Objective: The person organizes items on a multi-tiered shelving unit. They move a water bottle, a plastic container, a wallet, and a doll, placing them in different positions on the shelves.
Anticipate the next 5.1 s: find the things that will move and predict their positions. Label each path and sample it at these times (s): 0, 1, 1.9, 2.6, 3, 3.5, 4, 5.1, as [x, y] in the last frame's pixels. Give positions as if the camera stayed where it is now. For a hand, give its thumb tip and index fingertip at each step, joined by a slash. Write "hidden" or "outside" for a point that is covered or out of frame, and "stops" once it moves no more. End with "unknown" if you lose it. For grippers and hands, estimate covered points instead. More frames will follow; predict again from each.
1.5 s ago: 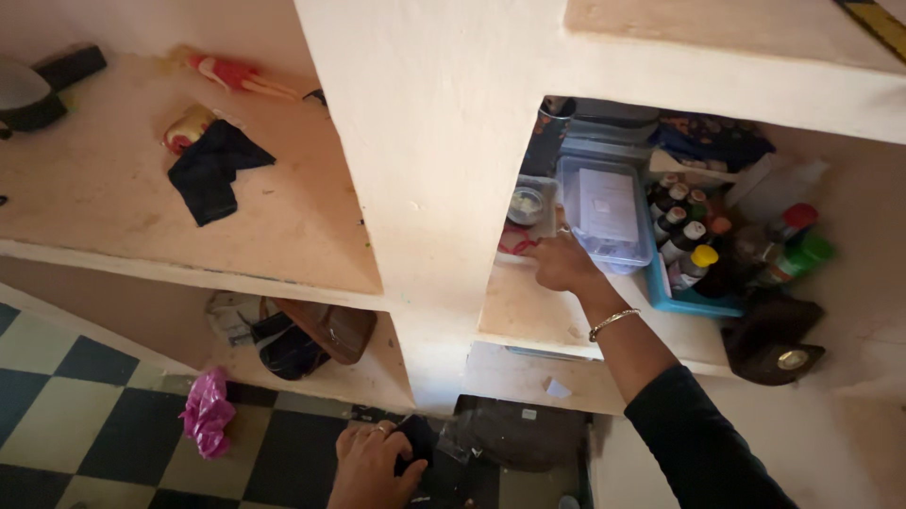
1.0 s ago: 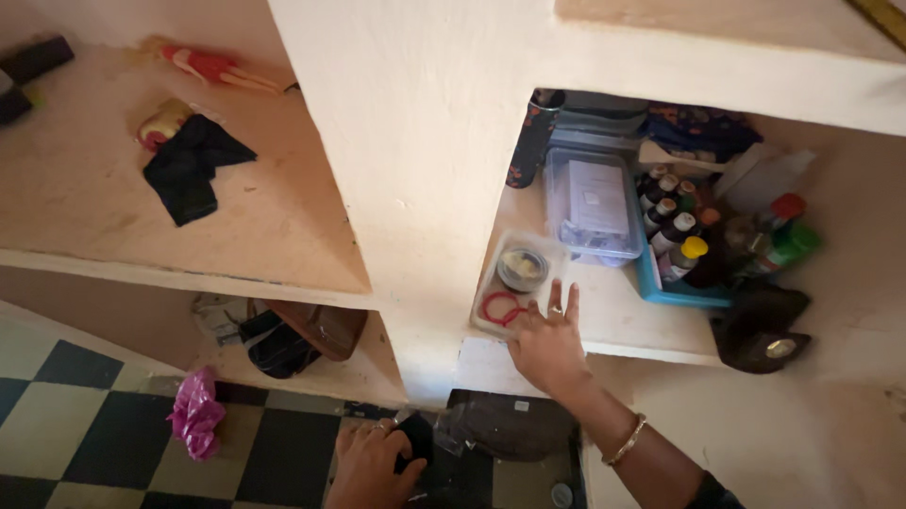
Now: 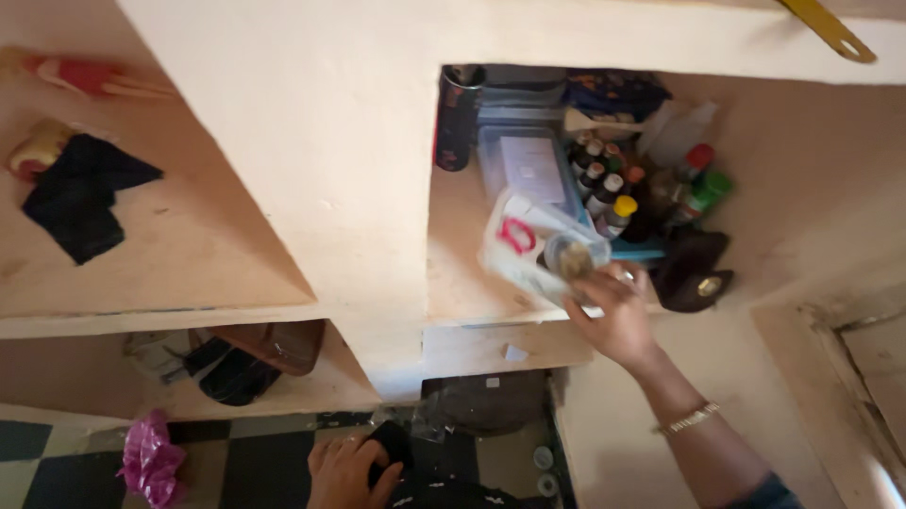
small clear plastic tub with red bangles and a tin: [545, 249] [549, 152] [555, 138] stops
yellow and red bottle: [38, 148] [38, 148] [38, 148] outside outside [416, 371] [670, 241] [661, 224]
long black sock: [389, 445] [367, 453] [267, 438] outside [156, 486] [299, 422] [391, 422] [369, 437]
left hand: [394, 469]/[379, 461] [373, 480]/[357, 470] [282, 461]/[263, 457] outside [158, 505]/[138, 500] [295, 445]/[286, 433] [395, 448]/[380, 439] [376, 465]/[361, 457]
right hand: [567, 300]/[574, 291] [530, 200]/[545, 164] [348, 312]/[358, 305] outside outside [449, 369]/[449, 358] [718, 248]/[704, 242] [667, 232]/[669, 249]

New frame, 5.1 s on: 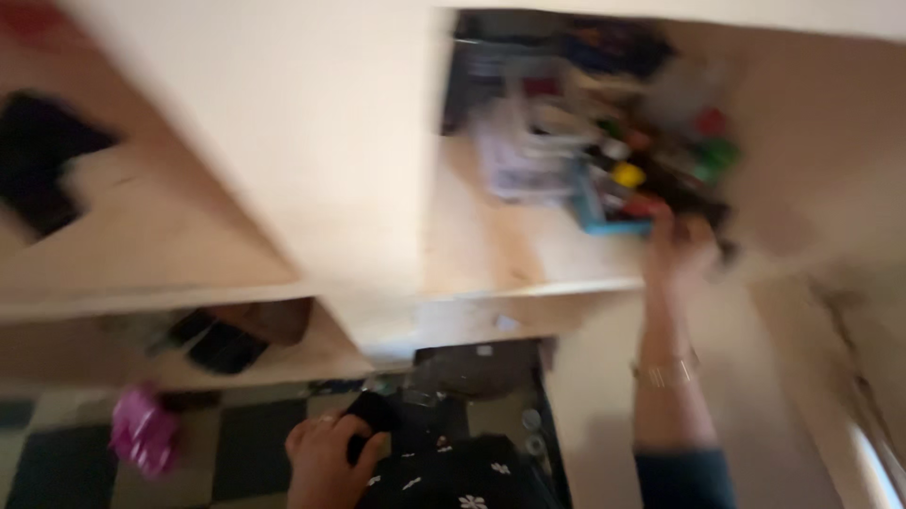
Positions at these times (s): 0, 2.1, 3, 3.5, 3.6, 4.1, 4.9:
round black jar with grey lid: hidden [71, 416] hidden hidden hidden [545, 32] hidden
small black clip: [266, 197] [266, 197] [266, 197] [266, 197] [266, 197] [266, 197] [406, 202]
long black sock: [371, 414] hidden [411, 405] [420, 416] [419, 419] [257, 460] [166, 479]
left hand: [379, 440]/[363, 433] [241, 398]/[225, 402] [408, 416]/[395, 417] [427, 429]/[414, 429] [428, 428]/[415, 431] [220, 464]/[224, 443] [142, 491]/[145, 476]
right hand: [660, 209]/[661, 226] [190, 474]/[169, 373] [607, 70]/[645, 24] [619, 58]/[653, 9] [609, 65]/[619, 45] [316, 444]/[312, 429] [252, 221]/[255, 214]

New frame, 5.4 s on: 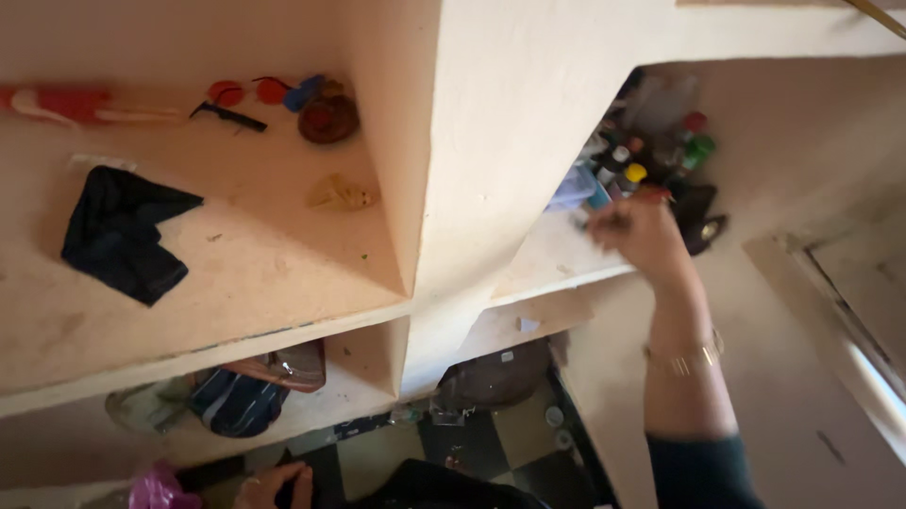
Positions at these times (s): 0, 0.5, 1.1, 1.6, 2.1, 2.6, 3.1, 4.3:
long black sock: [287, 488] [339, 498] [90, 420] [11, 359] [74, 348] outside [44, 367] [211, 369]
black razor handle: [224, 113] [224, 113] [224, 113] [206, 113] [13, 250] outside [19, 315] [188, 328]
black razor cartridge: [253, 126] [253, 126] [253, 126] [253, 126] [253, 126] [238, 114] [216, 169] [317, 323]
left hand: [308, 467]/[301, 461] [346, 491]/[333, 492] [118, 388]/[95, 420] [49, 320]/[25, 346] [39, 269]/[76, 269] [4, 327]/[13, 302] [36, 326]/[46, 290] [231, 317]/[238, 319]
right hand: [595, 234]/[591, 227] [560, 129]/[565, 127] [258, 305]/[258, 297] [216, 128]/[223, 118] [138, 171]/[141, 162] [222, 125]/[221, 115] [172, 155]/[164, 139] [270, 311]/[254, 292]

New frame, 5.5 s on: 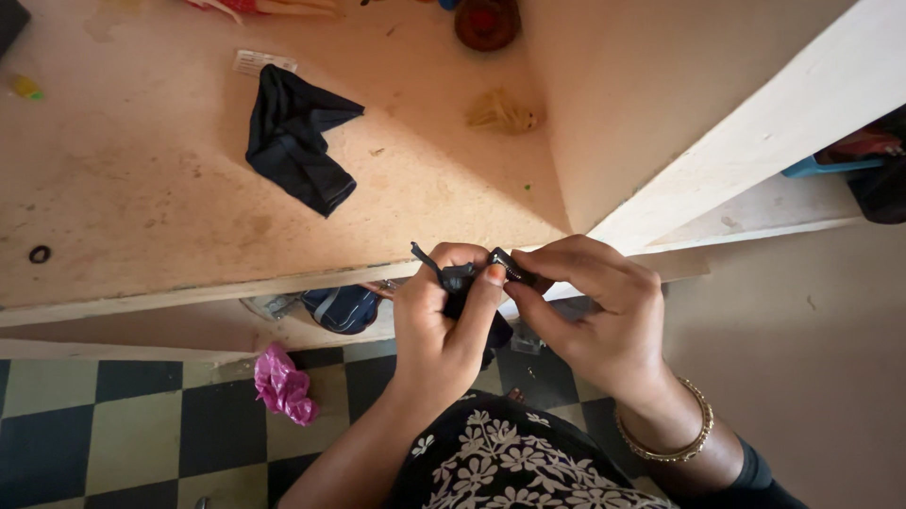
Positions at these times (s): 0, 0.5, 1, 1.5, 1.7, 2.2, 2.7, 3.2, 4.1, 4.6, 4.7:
long black sock: [481, 320] [484, 322] [466, 324] [464, 331] [466, 330] [472, 326] [471, 329] [458, 325] [490, 387] stops
black razor handle: [449, 279] [450, 284] [454, 303] [455, 310] [456, 311] [469, 314] [471, 317] [458, 311] [506, 305] [510, 346] [510, 346]
black razor cartridge: [507, 264] [511, 268] [528, 284] [532, 287] [534, 286] [521, 273] [525, 271] [521, 270] [552, 291] [534, 302] [534, 300]
left hand: [497, 269]/[493, 270] [501, 274]/[496, 275] [514, 290]/[516, 272] [521, 295]/[520, 288] [523, 293]/[521, 287] [516, 281]/[502, 270] [518, 284]/[505, 266] [502, 280]/[503, 272] [508, 315]/[536, 335] [520, 316]/[542, 336] [522, 314]/[541, 335]
right hand: [518, 285]/[524, 256] [521, 295]/[523, 264] [555, 290]/[534, 281] [559, 286]/[537, 286] [557, 284]/[536, 287] [538, 288]/[526, 280] [548, 282]/[534, 275] [549, 274]/[532, 275] [565, 302]/[578, 280] [558, 311]/[564, 292] [561, 311]/[567, 292]

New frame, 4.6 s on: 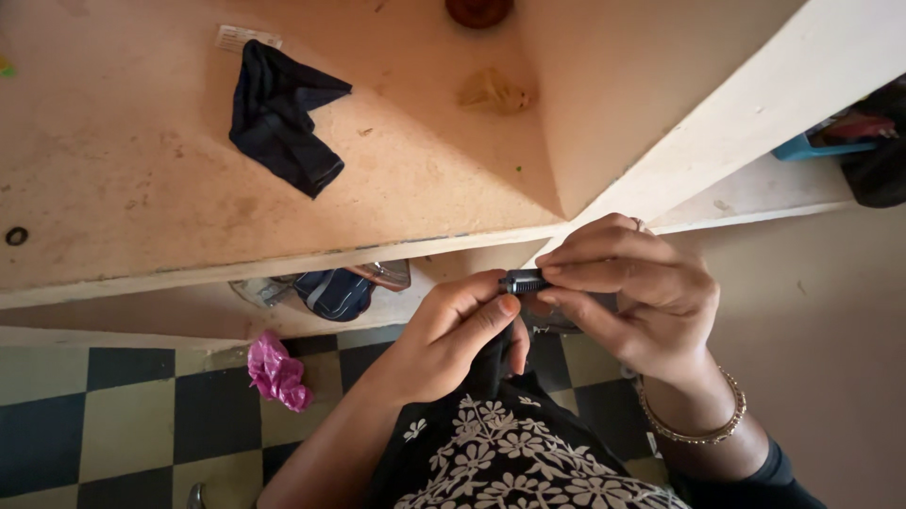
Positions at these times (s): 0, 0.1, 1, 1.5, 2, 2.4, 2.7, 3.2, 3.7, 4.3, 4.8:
long black sock: [484, 370] [485, 368] [491, 367] [481, 373] [473, 366] [482, 363] [489, 361] [495, 359] [562, 332] [569, 350] [524, 353]
black razor handle: [501, 328] [501, 328] [509, 332] [503, 333] [499, 328] [511, 329] [520, 329] [537, 328] [656, 324] [799, 27] hidden
black razor cartridge: [525, 281] [525, 280] [535, 277] [533, 277] [530, 278] [538, 283] [550, 287] [568, 292] [730, 294] hidden hidden
left hand: [512, 298]/[534, 319] [514, 296]/[533, 318] [525, 292]/[540, 317] [516, 296]/[542, 317] [508, 295]/[534, 314] [517, 296]/[544, 317] [525, 299]/[551, 324] [543, 304]/[561, 332] [606, 286]/[619, 279] [581, 297]/[579, 283] [530, 301]/[525, 280]
right hand: [550, 293]/[556, 273] [553, 293]/[559, 273] [562, 290]/[568, 273] [556, 283]/[563, 276] [552, 300]/[559, 270] [558, 305]/[567, 271] [574, 305]/[579, 278] [584, 319]/[592, 286] [713, 313]/[715, 280] [792, 28]/[812, 27] [750, 165]/[744, 175]

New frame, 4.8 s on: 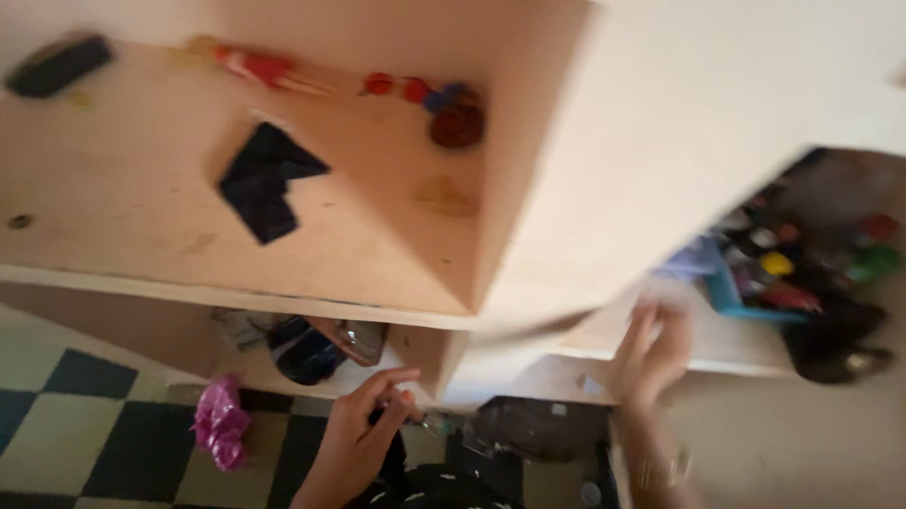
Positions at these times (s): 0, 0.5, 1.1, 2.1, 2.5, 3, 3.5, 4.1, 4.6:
long black sock: [389, 450] [226, 374] [95, 336] [198, 313] [152, 321] [75, 308] [20, 345] [233, 369] [434, 445]
round red sunglasses: [396, 86] [396, 86] [359, 96] [298, 281] [253, 295] [193, 283] [161, 312] [319, 332] [445, 390]
small blue item: [443, 98] [443, 98] [443, 98] [394, 101] [373, 102] hidden hidden [564, 452] hidden
small flat white packet: [266, 117] [266, 117] [266, 117] [266, 117] [266, 117] [266, 117] [268, 106] [422, 413] [780, 319]
left hand: [406, 397]/[413, 375] [238, 321]/[256, 307] [107, 276]/[147, 266] [197, 238]/[226, 251] [151, 254]/[180, 260] [74, 246]/[107, 251] [16, 280]/[50, 283] [266, 310]/[285, 318] [451, 389]/[463, 393]
right hand: [648, 302]/[645, 311] [308, 192]/[308, 190] [273, 118]/[273, 110] [359, 73]/[361, 57] [318, 63]/[328, 34] [370, 306]/[387, 272] [262, 110]/[275, 105] [458, 413]/[462, 387] [789, 334]/[799, 336]

